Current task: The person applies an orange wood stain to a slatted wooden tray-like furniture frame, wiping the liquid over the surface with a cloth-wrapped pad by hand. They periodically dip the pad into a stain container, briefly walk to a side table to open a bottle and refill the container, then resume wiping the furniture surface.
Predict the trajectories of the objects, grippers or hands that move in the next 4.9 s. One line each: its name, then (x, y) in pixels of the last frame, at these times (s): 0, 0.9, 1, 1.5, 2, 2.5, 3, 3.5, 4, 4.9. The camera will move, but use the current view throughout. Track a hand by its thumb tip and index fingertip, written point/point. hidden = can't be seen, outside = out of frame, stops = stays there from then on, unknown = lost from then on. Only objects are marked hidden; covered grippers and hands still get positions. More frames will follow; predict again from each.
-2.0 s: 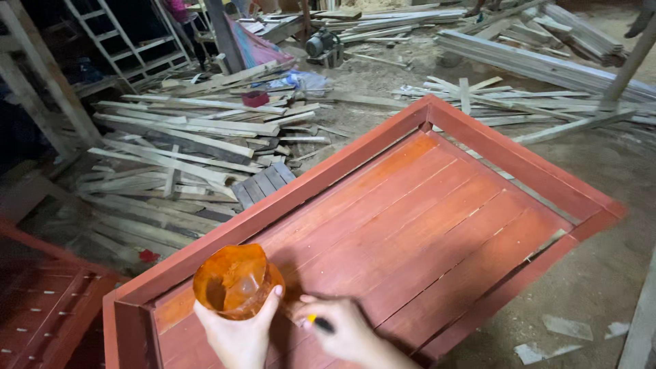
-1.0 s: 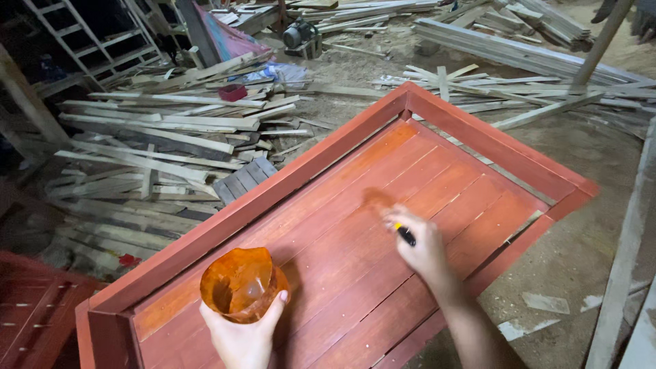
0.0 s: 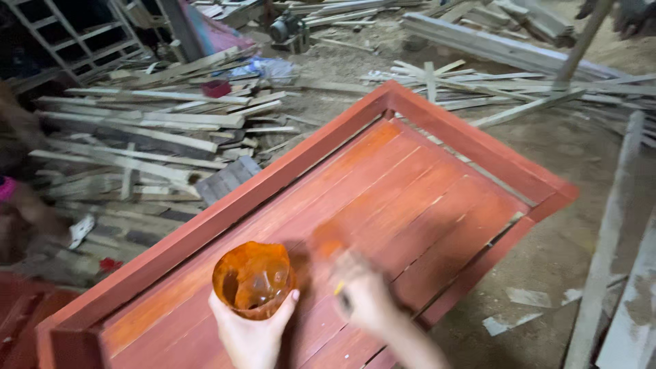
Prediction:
orange-stained plastic cup: (253, 281) (267, 266) (261, 269) (208, 323) outside (167, 351) outside outside outside (173, 364)
cloth-wrapped pad with yellow and black handle: (333, 264) (361, 222) (332, 253) (348, 203) (212, 318) (316, 250) (279, 259) (225, 294) (293, 222) (300, 227)
left hand: (293, 291)/(232, 274) (306, 275)/(243, 261) (301, 277)/(238, 265) (253, 321)/(178, 324) outside (213, 348)/(129, 356) outside outside outside (216, 361)/outside
right hand: (340, 295)/(340, 291) (363, 251)/(362, 227) (340, 278)/(333, 264) (345, 217)/(341, 196) (219, 346)/(207, 329) (323, 258)/(321, 244) (274, 245)/(282, 250) (212, 283)/(238, 283) (289, 207)/(295, 213) (294, 212)/(312, 218)

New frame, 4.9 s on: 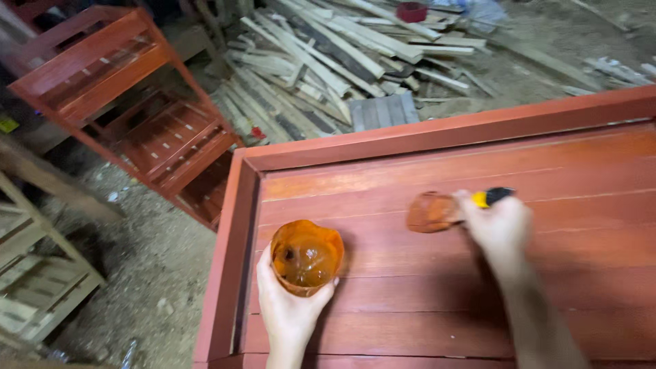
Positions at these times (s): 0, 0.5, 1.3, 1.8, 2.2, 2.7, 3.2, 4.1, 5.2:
orange-stained plastic cup: (305, 257) (344, 227) (306, 232) (313, 241) (343, 247) (348, 238) (370, 241) (385, 246) (337, 246)
cloth-wrapped pad with yellow and black handle: (456, 207) (449, 240) (438, 235) (464, 253) outside (409, 297) outside outside (555, 311)
left hand: (335, 278)/(276, 242) (362, 250)/(321, 203) (316, 265)/(279, 217) (326, 269)/(280, 222) (354, 274)/(313, 224) (362, 268)/(318, 214) (381, 271)/(341, 215) (395, 278)/(355, 217) (357, 278)/(310, 224)
right hand: (460, 189)/(475, 206) (458, 238)/(462, 227) (446, 224)/(444, 222) (474, 246)/(481, 260) outside (415, 319)/(405, 299) outside outside (559, 310)/(567, 312)

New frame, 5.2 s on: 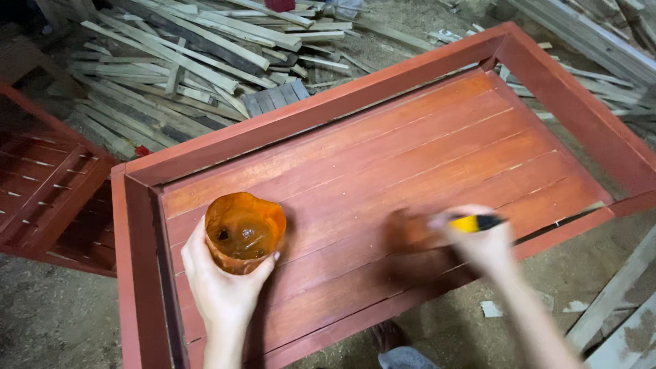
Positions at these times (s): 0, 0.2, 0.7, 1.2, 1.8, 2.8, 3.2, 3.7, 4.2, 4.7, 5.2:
orange-stained plastic cup: (244, 233) (238, 239) (174, 265) (155, 270) (301, 268) outside outside hidden outside outside outside
cloth-wrapped pad with yellow and black handle: (436, 228) (544, 200) (282, 297) (322, 256) (446, 192) outside outside outside outside outside outside
left hand: (273, 256)/(208, 218) (270, 262)/(203, 221) (220, 282)/(126, 256) (208, 282)/(107, 263) (322, 283)/(252, 258) outside outside unknown
right hand: (438, 226)/(444, 225) (534, 190)/(545, 190) (282, 326)/(273, 314) (320, 251)/(321, 242) (443, 200)/(442, 192) outside outside outside outside outside unknown

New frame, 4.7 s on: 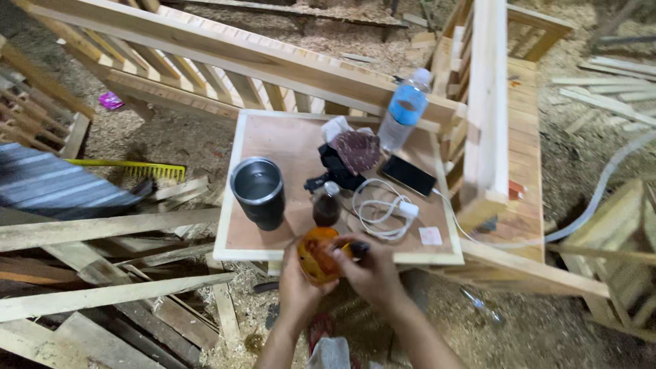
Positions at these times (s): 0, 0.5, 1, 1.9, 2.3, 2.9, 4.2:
orange-stained plastic cup: (317, 255) (299, 242) (273, 236) (263, 220) stops
cloth-wrapped pad with yellow and black handle: (338, 252) (290, 226) (259, 227) (250, 202) stops
small brown glass bottle: (327, 207) (327, 207) (307, 214) (319, 213) (317, 213) (318, 209) (308, 209)
silver bottle cap with orange lining: (331, 189) (331, 189) (306, 198) (302, 198) (289, 195) hidden (293, 201)
left hand: (340, 281)/(306, 237) (325, 256)/(288, 234) (302, 239)/(254, 242) (314, 211)/(298, 193) (303, 212)/(291, 200) (304, 198)/(289, 213) (312, 207)/(284, 214)
right hand: (337, 254)/(333, 244) (334, 206)/(330, 197) (320, 234)/(311, 194) (323, 234)/(309, 202) (326, 234)/(308, 201) (329, 228)/(309, 195) (315, 229)/(305, 194)

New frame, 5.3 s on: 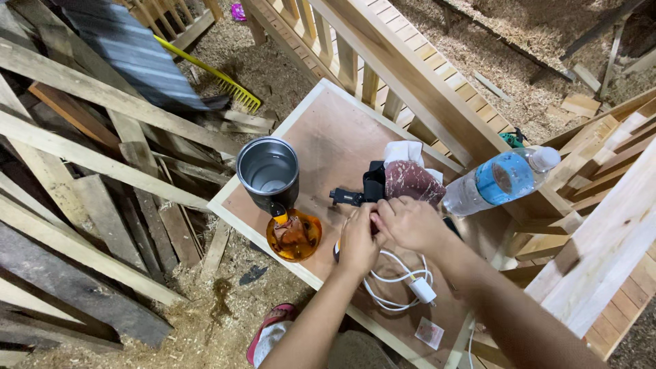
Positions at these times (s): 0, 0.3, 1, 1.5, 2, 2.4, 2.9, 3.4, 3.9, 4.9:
small brown glass bottle: (375, 228) (374, 220) (364, 241) (370, 244) (358, 245) (348, 229) (357, 225) (364, 221) (349, 225) (360, 231)
silver bottle cap with orange lining: hidden hidden (371, 214) (370, 214) (309, 217) (257, 225) (243, 223) (250, 219) (285, 225) (365, 216)
left hand: (384, 224)/(378, 206) (390, 222)/(371, 214) (384, 248)/(362, 218) (378, 220)/(368, 201) (322, 221)/(308, 211) (277, 226)/(263, 216) (267, 223)/(253, 213) (274, 220)/(257, 213) (305, 230)/(295, 221) (368, 229)/(363, 213)
right hand: (373, 218)/(384, 212) (384, 198)/(383, 201) (381, 213)/(372, 202) (382, 213)/(380, 200) (358, 274)/(362, 224) (355, 252)/(350, 207) (366, 246)/(347, 203) (370, 241)/(353, 200) (347, 244)/(342, 204) (359, 245)/(357, 204)

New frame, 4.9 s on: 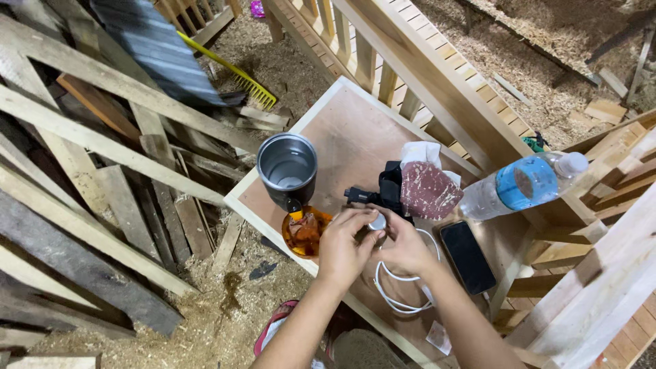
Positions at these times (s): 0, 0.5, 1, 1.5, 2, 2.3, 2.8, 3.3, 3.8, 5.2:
orange-stained plastic cup: (305, 233) (305, 233) (305, 233) (297, 225) (200, 258) (21, 349) outside outside hidden hidden
cloth-wrapped pad with yellow and black handle: (298, 220) (298, 220) (298, 220) (293, 209) (182, 268) (12, 358) outside outside outside hidden
small brown glass bottle: (371, 235) (368, 241) (365, 234) (365, 218) (365, 218) (365, 218) hidden hidden hidden hidden
silver bottle cap with orange lining: (377, 221) (382, 233) (383, 226) (364, 212) (364, 212) hidden hidden hidden hidden hidden
left hand: (379, 233)/(374, 217) (386, 246)/(380, 223) (378, 246)/(357, 216) (339, 235)/(293, 205) (260, 254)/(203, 237) (139, 300)/(48, 315) outside outside outside unknown
right hand: (368, 249)/(369, 207) (383, 229)/(374, 217) (384, 223)/(380, 205) (312, 210)/(310, 189) (231, 258)/(217, 238) (105, 320)/(83, 312) outside outside outside unknown

